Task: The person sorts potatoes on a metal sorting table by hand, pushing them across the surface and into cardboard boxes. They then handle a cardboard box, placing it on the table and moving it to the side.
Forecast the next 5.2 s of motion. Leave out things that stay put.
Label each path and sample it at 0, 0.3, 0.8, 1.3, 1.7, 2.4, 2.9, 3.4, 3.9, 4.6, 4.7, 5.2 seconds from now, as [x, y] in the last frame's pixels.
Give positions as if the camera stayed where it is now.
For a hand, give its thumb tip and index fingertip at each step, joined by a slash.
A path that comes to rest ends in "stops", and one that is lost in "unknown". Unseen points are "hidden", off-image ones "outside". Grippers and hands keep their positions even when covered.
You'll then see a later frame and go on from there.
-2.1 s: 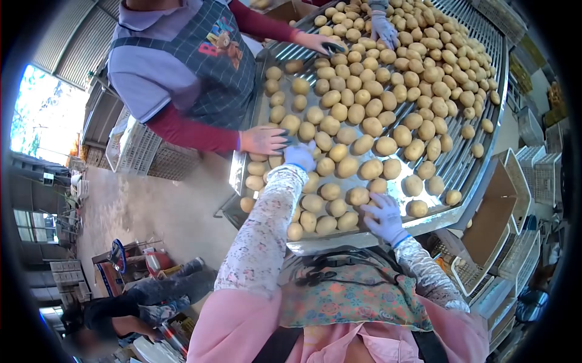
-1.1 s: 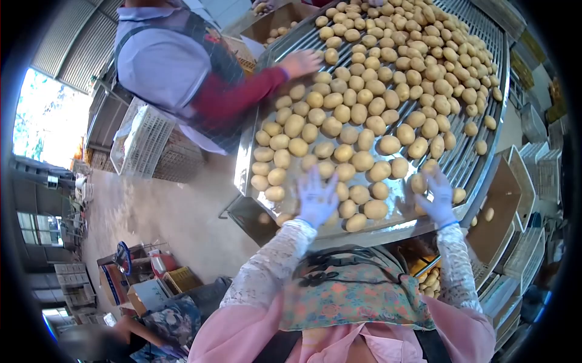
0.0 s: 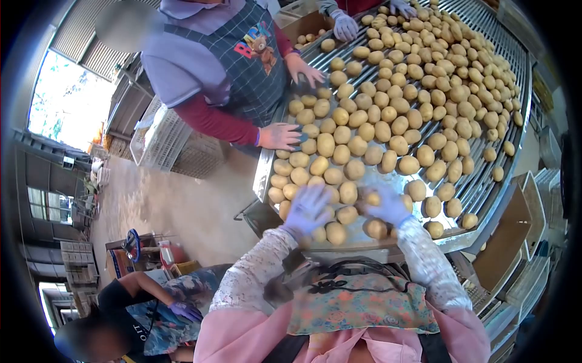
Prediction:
yellow potato: [372, 198] [502, 231] hidden hidden hidden hidden hidden hidden hidden hidden hidden hidden
yellow potato: hidden hidden hidden hidden hidden hidden [435, 229] [435, 229] [435, 229] [434, 211] [485, 225] hidden
left hand: [326, 212]/[326, 188] [341, 182]/[323, 161] [325, 238]/[331, 216] [335, 187]/[327, 164] [400, 205]/[402, 177] [374, 212]/[370, 189] [302, 230]/[302, 209] [334, 244]/[337, 222] [334, 211]/[326, 191] [335, 232]/[335, 207] [315, 209]/[303, 186] [344, 245]/[347, 221]
right hand: [371, 208]/[374, 189] [490, 230]/[507, 226] [357, 240]/[359, 210] [448, 174]/[458, 156] [411, 164]/[416, 143] [381, 221]/[376, 215] [384, 231]/[386, 208] [378, 245]/[371, 227] [343, 249]/[336, 235] [425, 213]/[436, 195] [482, 220]/[493, 210] [401, 237]/[408, 208]

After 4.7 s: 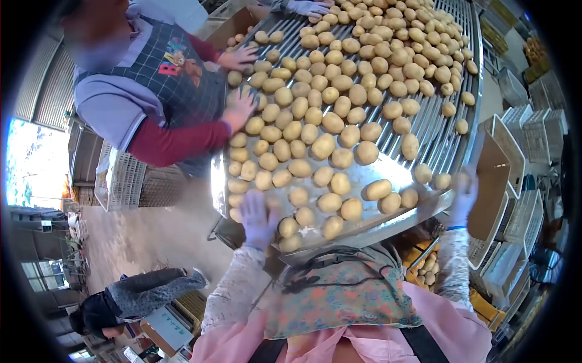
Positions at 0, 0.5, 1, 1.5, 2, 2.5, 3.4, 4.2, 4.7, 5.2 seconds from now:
left hand: [278, 211]/[260, 192] [317, 239]/[313, 214] [321, 226]/[309, 203] [316, 190]/[294, 173] [294, 227]/[281, 210] [310, 192]/[296, 172] [317, 208]/[295, 189] [329, 232]/[328, 210] [307, 218]/[299, 193] [339, 202]/[327, 177]
right hand: [456, 178]/[465, 165] [373, 216]/[372, 185] [338, 217]/[331, 201] [374, 168]/[374, 143] [336, 216]/[330, 199] [394, 196]/[393, 185] [357, 225]/[358, 211] [356, 216]/[352, 189] [352, 206]/[349, 195] [341, 142]/[340, 120]

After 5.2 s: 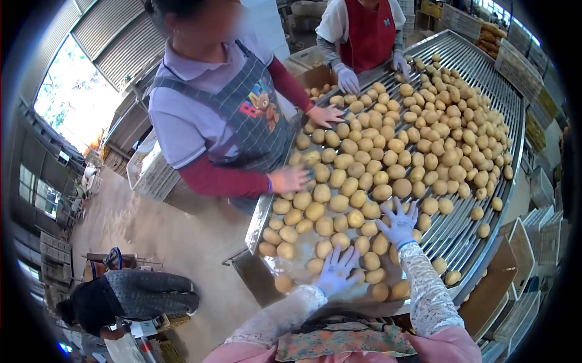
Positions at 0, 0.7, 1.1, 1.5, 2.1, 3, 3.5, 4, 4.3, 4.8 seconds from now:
yellow potato: [401, 188] [401, 188] [401, 188] [388, 211] hidden hidden hidden hidden hidden hidden
left hand: [359, 274]/[357, 251] [355, 271]/[353, 249] [303, 291]/[308, 273] [366, 291]/[366, 268] [338, 253]/[321, 235] [335, 264]/[336, 244] [388, 180]/[388, 163] [394, 172]/[385, 161] [384, 230]/[378, 208] [342, 271]/[343, 251]
right hand: [378, 223]/[384, 204] [361, 293]/[359, 276] [333, 292]/[329, 274] [382, 221]/[391, 200] [479, 275]/[492, 273] [382, 278]/[383, 266] [467, 162]/[468, 147] [436, 160]/[438, 150] [415, 214]/[416, 191] [389, 260]/[396, 234]

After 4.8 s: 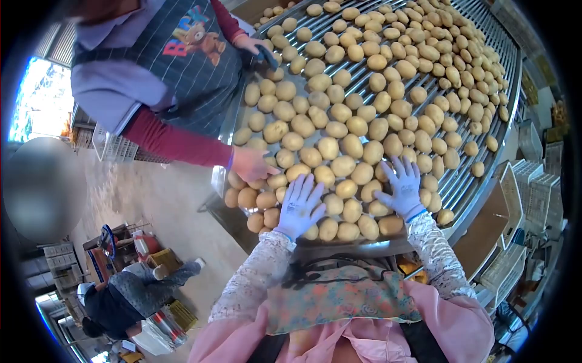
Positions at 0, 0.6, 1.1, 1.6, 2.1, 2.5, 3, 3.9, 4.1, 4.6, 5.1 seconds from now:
left hand: [323, 207]/[321, 184] [301, 205]/[289, 184] [273, 208]/[261, 185] [288, 226]/[285, 201] [295, 238]/[293, 211] [322, 222]/[317, 197] [289, 203]/[280, 186] [303, 226]/[301, 201] [297, 189]/[283, 167] [279, 230]/[273, 208] [302, 209]/[293, 182]
right hand: [376, 193]/[383, 164] [321, 242]/[310, 232] [296, 246]/[284, 236] [362, 226]/[366, 211] [362, 204]/[369, 176] [344, 231]/[339, 209] [315, 236]/[303, 226] [328, 241]/[322, 234] [357, 221]/[353, 207] [325, 228]/[330, 201] [365, 228]/[360, 211]

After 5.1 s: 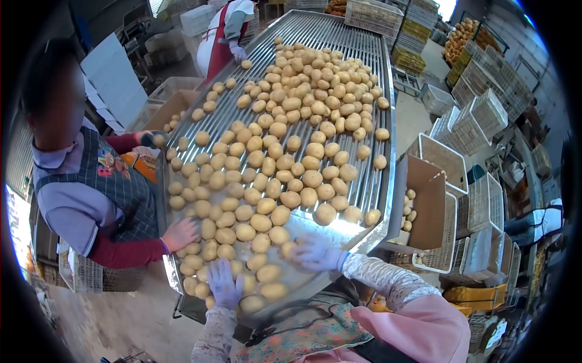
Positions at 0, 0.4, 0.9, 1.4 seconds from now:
left hand: [247, 278]/[229, 261] [278, 292]/[269, 272] [250, 270]/[229, 257] [222, 289]/[205, 275]
right hand: [305, 267]/[292, 256] [286, 267]/[273, 249] [263, 302]/[252, 293] [279, 278]/[266, 263]

